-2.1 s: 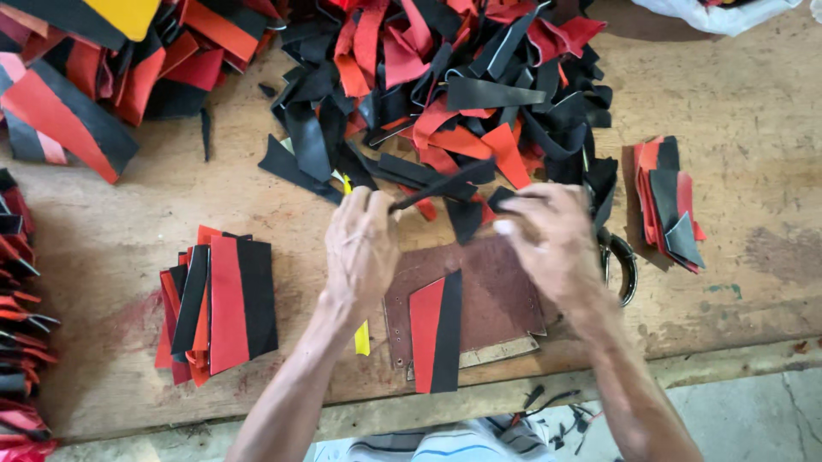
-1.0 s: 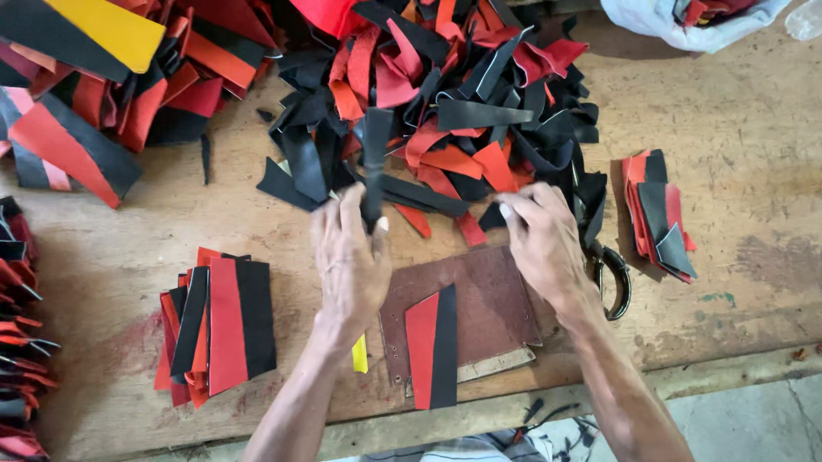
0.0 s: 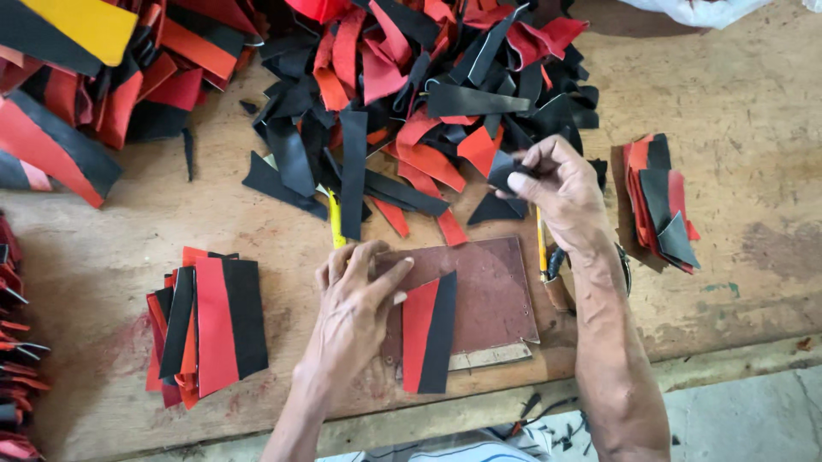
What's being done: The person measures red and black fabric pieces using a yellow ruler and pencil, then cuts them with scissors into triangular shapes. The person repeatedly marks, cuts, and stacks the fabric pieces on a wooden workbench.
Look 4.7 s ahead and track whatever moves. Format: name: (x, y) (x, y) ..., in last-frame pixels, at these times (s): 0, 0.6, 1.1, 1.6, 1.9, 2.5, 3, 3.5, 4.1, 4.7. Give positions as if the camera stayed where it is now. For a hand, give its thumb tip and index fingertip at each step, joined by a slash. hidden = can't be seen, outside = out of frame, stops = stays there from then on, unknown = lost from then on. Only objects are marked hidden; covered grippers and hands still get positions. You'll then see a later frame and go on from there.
small black fabric scrap: (509, 172) (494, 194) (515, 186) (515, 186) (515, 186) (515, 186) (515, 186) hidden hidden hidden
red and black fabric panel: (429, 334) (437, 321) (432, 326) (455, 305) (458, 303) (457, 313) stops
tapered orange-red fabric piece: (479, 149) (479, 149) (479, 149) (479, 149) (479, 149) (479, 149) (479, 149) (483, 132) (474, 184) (488, 185)
left hand: (401, 298)/(409, 264) (440, 351)/(440, 301) (414, 405)/(429, 305) (447, 360)/(452, 285) (445, 356)/(449, 288) (472, 340)/(470, 286) (474, 347)/(475, 298) (471, 345)/(469, 291) stops
right hand: (514, 177)/(526, 162) (488, 195)/(491, 171) (498, 284)/(504, 247) (491, 301)/(501, 253) (491, 307)/(499, 251) (472, 262)/(474, 243) (461, 242)/(445, 218) (492, 145)/(500, 114) (486, 182)/(485, 169) (501, 220)/(508, 197)

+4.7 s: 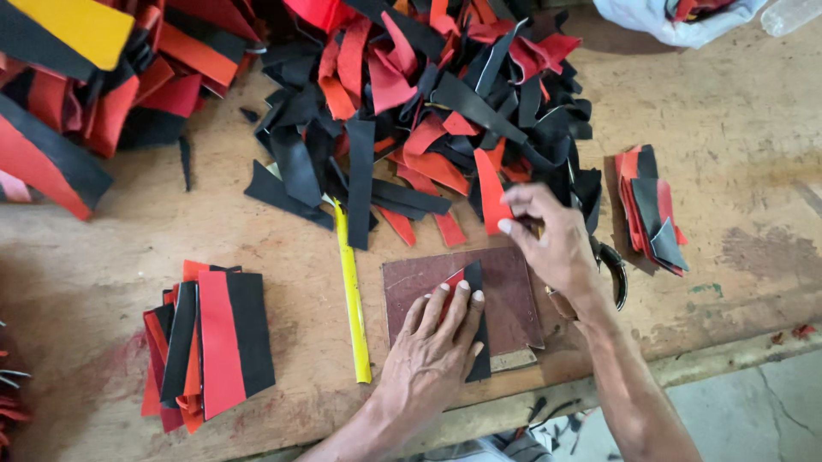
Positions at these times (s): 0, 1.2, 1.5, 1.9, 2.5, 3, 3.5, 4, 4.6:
tapered orange-red fabric piece: (492, 190) (442, 226) stops
tapered black fabric piece: (477, 107) (449, 265) (448, 258) (451, 260) (451, 256) hidden hidden hidden hidden
wide pointed black fabric piece: (297, 164) (297, 164) (297, 164) (297, 164) (297, 164) (297, 164) (304, 162) (362, 116) (430, 185)
left hand: (478, 346)/(475, 294) (469, 349)/(465, 295) (473, 349)/(470, 294) (472, 349)/(470, 296) (469, 351)/(470, 294) (469, 342)/(471, 297) (484, 355)/(483, 309) (486, 355)/(481, 309) (481, 351)/(474, 312)
right hand: (505, 224)/(512, 202) (479, 259)/(464, 243) (474, 253)/(466, 237) (475, 255)/(466, 239) (485, 243)/(474, 230) (435, 209)/(420, 186) (267, 160)/(261, 156) (359, 97)/(348, 74) (446, 175)/(432, 158)

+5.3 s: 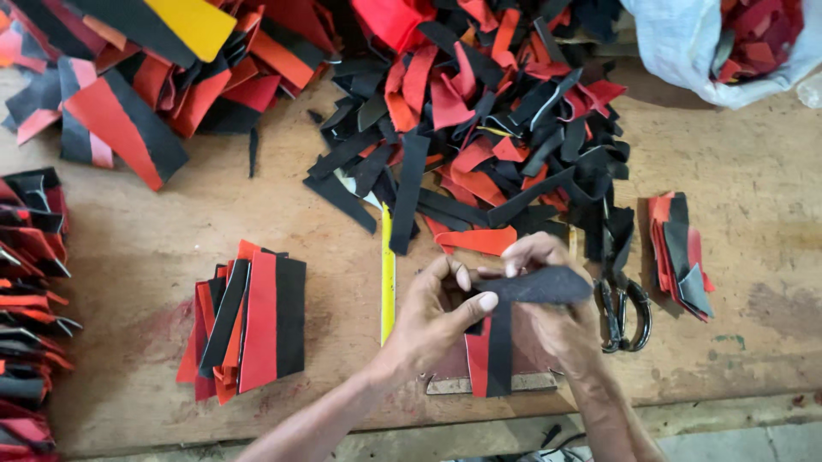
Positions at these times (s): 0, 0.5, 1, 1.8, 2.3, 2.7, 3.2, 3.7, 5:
wide pointed black fabric piece: (536, 286) (491, 240) (426, 252) (396, 186) (390, 160) (383, 154) stops
long crimson fabric piece: hidden hidden (487, 59) (538, 195) (514, 184) (514, 184) (514, 184) (514, 184) hidden
left hand: (492, 298)/(466, 287) (462, 300)/(485, 249) (438, 258)/(427, 249) (413, 224)/(398, 202) (398, 216)/(387, 176) (410, 219)/(407, 192) (412, 226)/(420, 203) (402, 231)/(410, 203) (397, 202)/(385, 178)
right hand: (507, 287)/(511, 258) (528, 217)/(518, 210) (544, 55)/(551, 46) (565, 230)/(565, 211) (541, 203)/(536, 187) (577, 115)/(575, 92) (499, 118)/(476, 74) (561, 102)/(555, 45) (438, 172)/(436, 159)

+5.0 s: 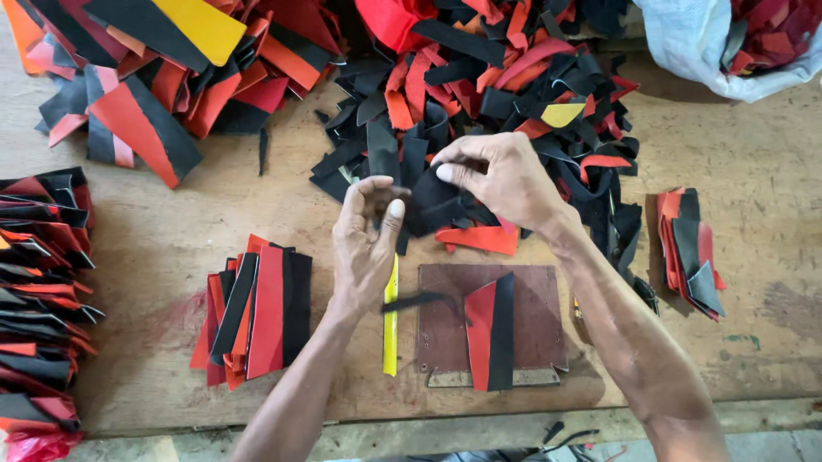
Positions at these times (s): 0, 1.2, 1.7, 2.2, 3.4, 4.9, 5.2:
long jagged black fabric piece: (434, 199) (477, 214) (687, 217) (473, 138) stops
angular black fabric scrap: hidden hidden hidden hidden (616, 216) (570, 228) (508, 227)
left hand: (402, 203)/(390, 180) (417, 223)/(417, 204) (422, 308)/(424, 293) (437, 232)/(449, 208) (473, 233)/(493, 203) (543, 242)/(533, 201) (498, 206)/(474, 174)
right hand: (441, 173)/(439, 161) (538, 217)/(537, 199) (723, 217)/(738, 198) (601, 194)/(623, 151) (623, 196)/(631, 186) (569, 181)/(566, 177) (619, 185)/(629, 171)

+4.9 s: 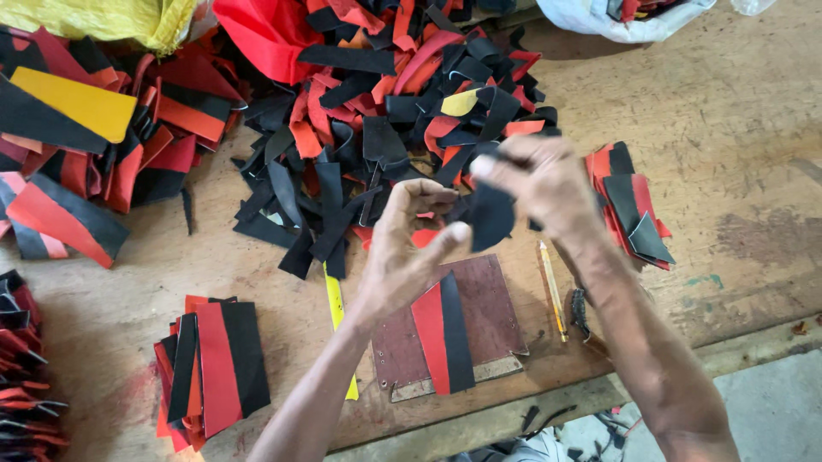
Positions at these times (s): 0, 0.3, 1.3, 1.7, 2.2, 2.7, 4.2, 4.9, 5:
angular black fabric scrap: (485, 213) (432, 224) hidden hidden hidden hidden hidden hidden hidden
curved black fabric strip: hidden hidden (440, 231) (424, 239) (387, 212) (388, 215) hidden hidden hidden
rectangular black fabric piece: hidden hidden hidden hidden hidden hidden (367, 208) (322, 211) (317, 203)
left hand: (462, 233)/(441, 196) (416, 206)/(385, 180) (390, 248)/(382, 228) (406, 252)/(402, 232) (369, 237)/(353, 214) (374, 234)/(358, 212) (361, 282)/(329, 233) (315, 250)/(316, 238) (318, 259)/(318, 248)
right hand: (475, 166)/(473, 162) (538, 155)/(546, 138) (495, 198)/(466, 197) (445, 234)/(436, 213) (444, 77)/(501, 9) (425, 89)/(430, 20) (386, 224)/(378, 181) (331, 226)/(312, 205) (327, 224)/(305, 209)

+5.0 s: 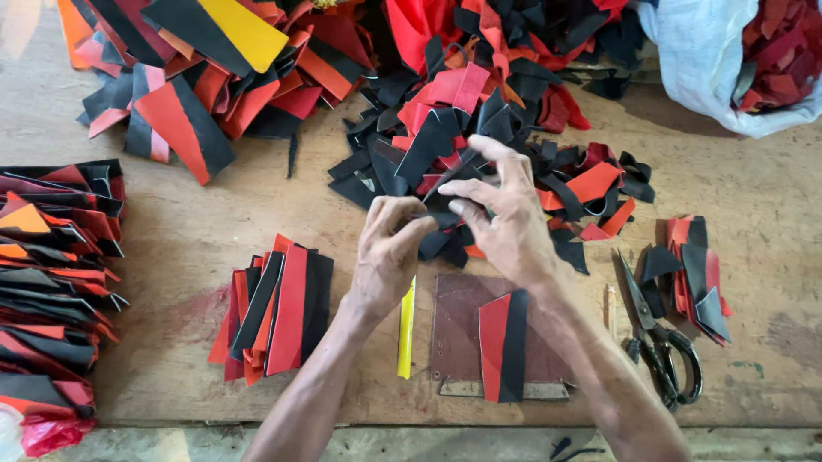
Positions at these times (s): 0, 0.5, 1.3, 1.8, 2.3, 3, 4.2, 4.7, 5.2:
rectangular black fabric piece: (450, 182) (466, 225) (488, 255) (492, 273) (497, 263) (513, 332) hidden hidden hidden
triangular black fabric scrap: hidden hidden hidden hidden hidden hidden (523, 171) (469, 234) (461, 234)
left hand: (422, 234)/(432, 223) (419, 224)/(427, 214) (449, 265)/(455, 249) (457, 286)/(476, 255) (445, 271)/(464, 243) (468, 323)/(472, 309) (484, 302)/(489, 290) (458, 246)/(464, 240) (453, 247)/(456, 236)
right hand: (456, 202)/(450, 183) (505, 209)/(513, 196) (533, 269)/(522, 261) (497, 295)/(483, 276) (508, 258)/(481, 247) (514, 331)/(506, 318) (537, 174)/(540, 159) (468, 266)/(473, 235) (481, 206)/(472, 187)

